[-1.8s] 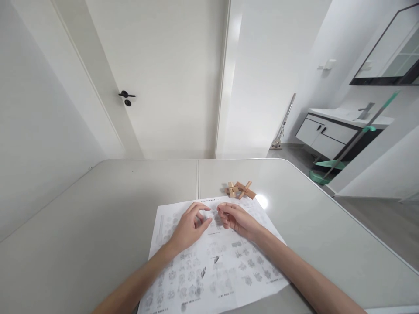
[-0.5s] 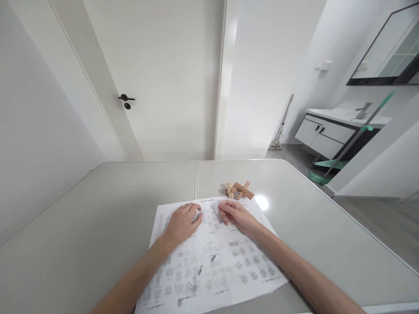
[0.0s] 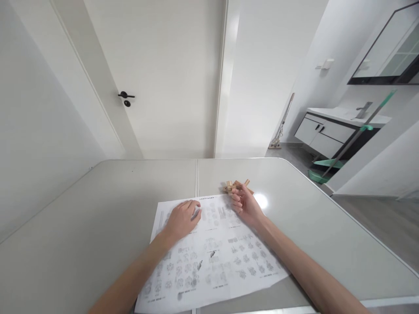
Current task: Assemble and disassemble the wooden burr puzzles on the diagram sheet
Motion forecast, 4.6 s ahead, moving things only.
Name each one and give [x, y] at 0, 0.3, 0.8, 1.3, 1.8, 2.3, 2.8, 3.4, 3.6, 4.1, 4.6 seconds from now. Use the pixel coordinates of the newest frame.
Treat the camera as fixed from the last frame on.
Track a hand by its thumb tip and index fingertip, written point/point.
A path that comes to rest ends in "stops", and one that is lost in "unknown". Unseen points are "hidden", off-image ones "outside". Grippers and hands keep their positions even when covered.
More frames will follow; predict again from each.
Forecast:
three-slat wooden cross puzzle: [243, 187] [242, 186] [248, 185] [243, 182] [213, 205] [205, 214] [206, 215] [205, 212] [204, 211] [208, 208] [211, 204]
left hand: [198, 210]/[200, 210] [198, 210]/[200, 210] [198, 210]/[200, 210] [198, 209]/[199, 209] [207, 225]/[206, 197] [212, 232]/[208, 200] [213, 230]/[208, 203] [213, 227]/[206, 200] [208, 221]/[206, 199] [202, 214]/[207, 199] [204, 209]/[207, 211]
right hand: [241, 183]/[236, 192] [242, 184]/[239, 191] [240, 185]/[240, 191] [234, 188]/[233, 196] [218, 219]/[213, 223] [213, 222]/[219, 226] [215, 207]/[217, 217] [215, 208]/[215, 215] [213, 215]/[212, 217] [216, 214]/[215, 215] [218, 209]/[219, 213]

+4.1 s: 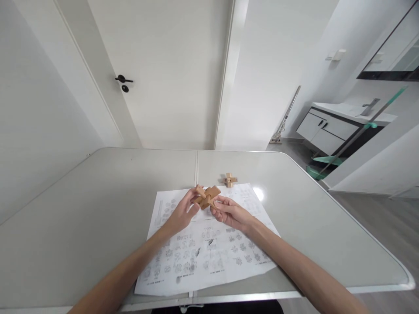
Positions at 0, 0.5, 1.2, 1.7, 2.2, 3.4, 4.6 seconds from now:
left hand: [201, 203]/[206, 189] [203, 199]/[205, 201] [207, 210]/[209, 191] [208, 213]/[207, 192] [207, 212]/[206, 195] [203, 209]/[199, 201] [203, 214]/[200, 192]
right hand: [215, 204]/[213, 205] [217, 200]/[217, 204] [216, 202]/[218, 211] [216, 202]/[219, 211] [215, 201]/[219, 211] [209, 204]/[206, 210] [208, 206]/[205, 206]

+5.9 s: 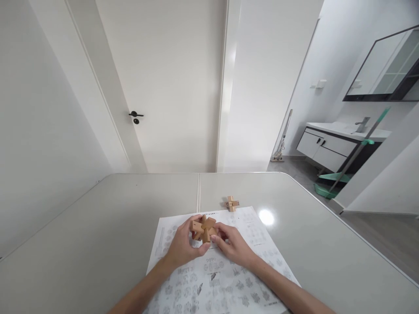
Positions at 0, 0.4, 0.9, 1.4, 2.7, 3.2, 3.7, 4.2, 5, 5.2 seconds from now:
left hand: [206, 243]/[204, 218] [209, 246]/[204, 219] [210, 245]/[204, 219] [208, 244]/[206, 219] [210, 242]/[208, 222] [212, 246]/[208, 222] [211, 245]/[208, 223] stops
right hand: [212, 235]/[210, 236] [212, 236]/[208, 234] [212, 236]/[210, 236] [213, 236]/[209, 235] [210, 240]/[213, 243] [211, 243]/[210, 241] [211, 242]/[215, 246] [211, 242]/[209, 240] [212, 241]/[215, 246] [212, 242]/[215, 247]

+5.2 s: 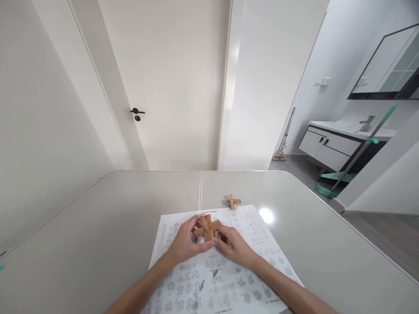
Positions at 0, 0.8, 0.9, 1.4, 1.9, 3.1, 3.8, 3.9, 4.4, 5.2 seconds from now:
right hand: [214, 239]/[217, 244] [214, 240]/[213, 243] [214, 240]/[213, 244] [214, 238]/[212, 240] [214, 238]/[214, 242] [214, 236]/[214, 240] [214, 240]/[217, 244] [214, 239]/[215, 243] [211, 235]/[210, 237] [214, 237]/[208, 236]

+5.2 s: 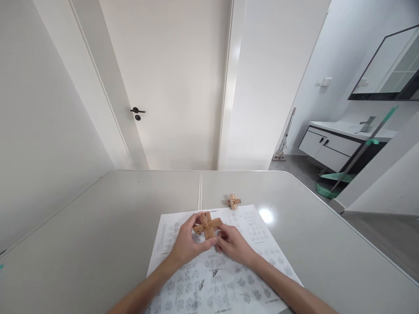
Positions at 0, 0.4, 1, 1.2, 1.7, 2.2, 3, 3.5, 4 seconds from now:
slotted wooden slat: hidden hidden hidden hidden hidden hidden [211, 222] [204, 235] [209, 230]
left hand: [213, 238]/[209, 215] [211, 241]/[208, 217] [210, 250]/[209, 219] [209, 247]/[209, 218] [210, 248]/[209, 213] [211, 229]/[210, 212] [207, 240]/[200, 202] [207, 240]/[207, 211] [201, 226]/[204, 229]
right hand: [213, 237]/[208, 236] [213, 239]/[207, 236] [217, 232]/[212, 231] [217, 233]/[214, 235] [217, 234]/[214, 235] [221, 230]/[214, 229] [220, 224]/[218, 224] [214, 238]/[212, 237] [219, 229]/[215, 233]

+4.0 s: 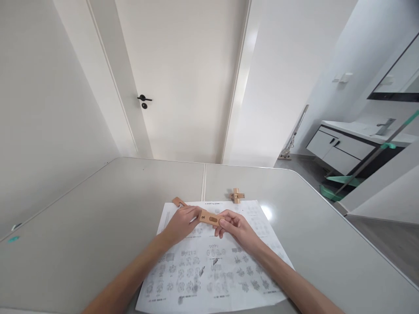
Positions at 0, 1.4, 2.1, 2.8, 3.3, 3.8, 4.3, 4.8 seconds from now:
small six-piece wooden burr puzzle: [237, 195] [237, 195] [237, 195] [237, 195] [232, 192] [215, 205] [207, 212] [210, 219]
notched wooden slat: [179, 203] [179, 203] [170, 202] [161, 201] [159, 204] [165, 210] stops
notched wooden slat: hidden [200, 214] [196, 217] [177, 206] [175, 206] stops
slotted wooden slat: [211, 219] [217, 213] [204, 216] [182, 206] [182, 206] [181, 201] stops
left hand: [203, 216]/[206, 219] [200, 211]/[192, 223] [207, 228]/[206, 203] [189, 208]/[185, 199] [190, 209]/[187, 196] [204, 214]/[206, 203] [211, 220]/[214, 211] [214, 236]/[216, 212]
right hand: [222, 219]/[217, 223] [220, 217]/[221, 216] [213, 233]/[206, 222] [225, 209]/[222, 200] [226, 202]/[225, 192] [219, 217]/[216, 220] [216, 225]/[215, 222] [215, 228]/[214, 239]

